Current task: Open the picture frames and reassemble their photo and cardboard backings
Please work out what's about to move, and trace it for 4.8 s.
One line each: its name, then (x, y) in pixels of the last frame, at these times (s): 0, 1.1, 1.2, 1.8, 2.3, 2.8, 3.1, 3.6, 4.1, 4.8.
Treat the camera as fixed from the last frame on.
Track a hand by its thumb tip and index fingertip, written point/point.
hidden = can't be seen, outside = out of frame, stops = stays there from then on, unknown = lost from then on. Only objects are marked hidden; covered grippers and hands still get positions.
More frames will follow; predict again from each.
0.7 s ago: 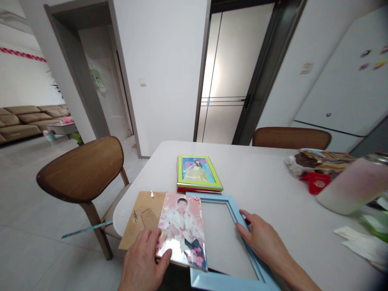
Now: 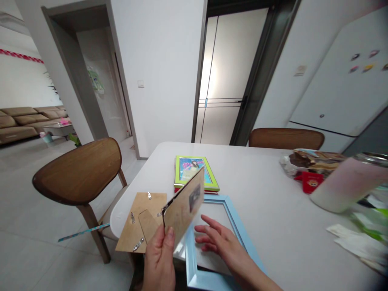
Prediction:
brown cardboard backing with stand: (144, 222) (144, 222) (145, 222) (171, 226) (216, 232) (216, 233) (217, 234) (217, 230) (214, 230) (212, 236)
pink portrait photo with paper insert: hidden (213, 236) (212, 234) (214, 228) hidden hidden hidden hidden hidden hidden
right hand: (205, 222)/(197, 215) (218, 218)/(219, 209) (205, 222)/(203, 212) (191, 255)/(182, 231) (238, 263)/(228, 241) (236, 232)/(228, 221) (236, 231)/(228, 226) (234, 279)/(216, 268) (206, 236)/(197, 230) (206, 207)/(204, 208)

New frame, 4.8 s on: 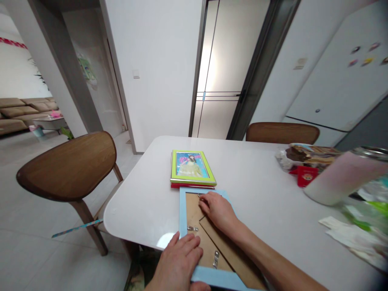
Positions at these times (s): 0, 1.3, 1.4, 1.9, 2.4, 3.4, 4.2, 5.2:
light blue picture frame: (210, 234) (270, 206) (264, 206) (270, 199) (264, 202) stops
brown cardboard backing with stand: (209, 234) (265, 203) (237, 185) hidden hidden hidden hidden hidden
lime green picture frame: (192, 167) (192, 167) (192, 167) (192, 167) (191, 166) (210, 240) (198, 233) (195, 234)
brown cardboard backing with stand: hidden hidden hidden hidden hidden (208, 234) (197, 230) (193, 232)
left hand: outside/(206, 254) (280, 262)/(252, 218) (273, 230)/(234, 188) (259, 224)/(252, 203) (184, 182)/(185, 181) outside/(241, 272) (172, 240)/(172, 215) (172, 241)/(172, 215)
right hand: (202, 202)/(200, 203) (265, 224)/(253, 217) (278, 216)/(267, 203) (287, 195)/(280, 190) (203, 186)/(199, 175) (235, 229)/(237, 209) (213, 217)/(207, 214) (187, 202)/(186, 202)

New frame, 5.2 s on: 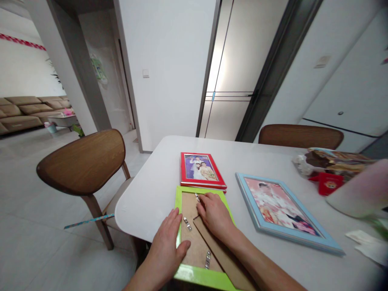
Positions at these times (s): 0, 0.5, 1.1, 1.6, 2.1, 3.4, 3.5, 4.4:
lime green picture frame: (207, 237) (209, 236) (211, 238) (213, 252) (210, 234) (221, 236) (221, 236) (224, 242)
brown cardboard backing with stand: (206, 234) (209, 236) (210, 237) (204, 227) (149, 221) (144, 220) stops
blue photo of woman in gown: hidden hidden hidden hidden (209, 233) (177, 225) (179, 226) (181, 216)
left hand: (182, 242)/(182, 216) (182, 241)/(183, 215) (182, 240)/(183, 216) (188, 223)/(187, 209) (138, 212)/(140, 206) (155, 239)/(155, 223) (156, 240)/(157, 224) (172, 249)/(187, 224)
right hand: (198, 203)/(197, 203) (199, 208)/(193, 201) (206, 251)/(199, 237) (207, 236)/(200, 220) (230, 223)/(229, 205) (239, 222)/(237, 211) (239, 222)/(237, 211) (197, 212)/(192, 197)

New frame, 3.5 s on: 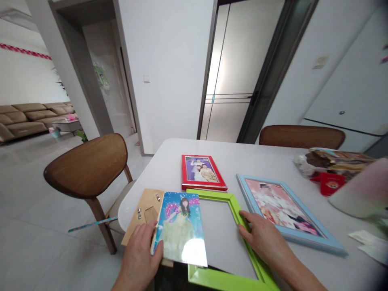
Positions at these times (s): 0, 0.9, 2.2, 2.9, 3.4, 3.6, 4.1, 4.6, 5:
brown cardboard backing with stand: (144, 214) (144, 214) (144, 214) (180, 223) (224, 229) (225, 229) (225, 228) (224, 231) (224, 231)
blue photo of woman in gown: (181, 227) (183, 217) (220, 234) (223, 226) hidden hidden hidden hidden hidden
left hand: (158, 240)/(159, 224) (174, 248)/(188, 223) (181, 273)/(186, 234) (160, 248)/(168, 223) (208, 263)/(210, 243) (221, 286)/(211, 244) outside/(210, 245) outside/(211, 246) unknown
right hand: (241, 223)/(239, 212) (198, 211)/(193, 198) (229, 215)/(230, 210) (194, 255)/(184, 226) (241, 265)/(229, 242) (239, 245)/(231, 231) (241, 229)/(232, 225) (243, 230)/(234, 226) (214, 206)/(208, 206)

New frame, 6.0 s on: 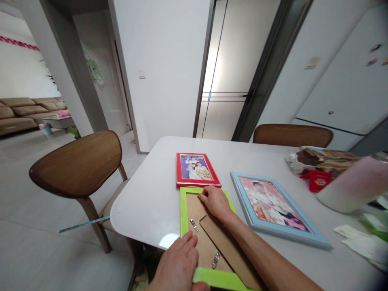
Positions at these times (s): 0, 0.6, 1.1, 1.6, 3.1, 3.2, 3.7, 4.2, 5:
lime green picture frame: (213, 234) (213, 234) (212, 234) (212, 232) (271, 227) (272, 222) (285, 198) (278, 202) (278, 202)
brown cardboard backing with stand: (212, 232) (212, 231) (211, 232) (211, 231) (270, 219) (263, 212) hidden hidden hidden
red picture frame: (196, 169) (196, 169) (196, 169) (196, 169) (196, 169) (196, 169) (196, 169) (196, 169) (222, 211)
left hand: outside/(199, 260) outside/(198, 254) outside/(200, 259) outside/(200, 263) outside/(259, 261) (291, 280)/(251, 225) (274, 224)/(261, 197) (219, 199)/(211, 187) (213, 246)/(211, 221)
right hand: (200, 193)/(202, 197) (199, 193)/(201, 194) (196, 214)/(195, 218) (190, 227)/(193, 236) (258, 234)/(236, 233) (273, 228)/(251, 221) (300, 194)/(294, 188) (234, 186)/(231, 177) (248, 199)/(239, 181)

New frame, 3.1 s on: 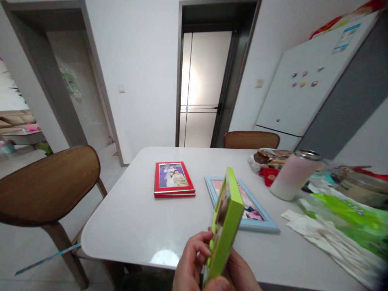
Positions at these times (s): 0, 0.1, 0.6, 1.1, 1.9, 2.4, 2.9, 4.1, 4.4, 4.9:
lime green picture frame: (224, 222) (226, 218) (245, 196) (241, 200) stops
red picture frame: (173, 178) (173, 178) (173, 178) (173, 178) (185, 214) (181, 248) (183, 241) (179, 240) stops
brown cardboard backing with stand: hidden hidden hidden hidden (175, 209) (178, 242) (180, 238) stops
left hand: (227, 281)/(211, 253) (227, 261)/(205, 223) (235, 220)/(225, 197) (192, 204)/(186, 194) (175, 248)/(172, 224) (196, 289)/(200, 279) (157, 237)/(161, 218) stops
right hand: (217, 230)/(201, 233) (228, 223)/(214, 221) (255, 191)/(252, 186) (204, 190)/(202, 182) (204, 200)/(202, 185) (200, 231)/(201, 211) (199, 226)/(193, 223) (174, 212)/(171, 206) (184, 263)/(172, 260) (186, 246)/(180, 227)

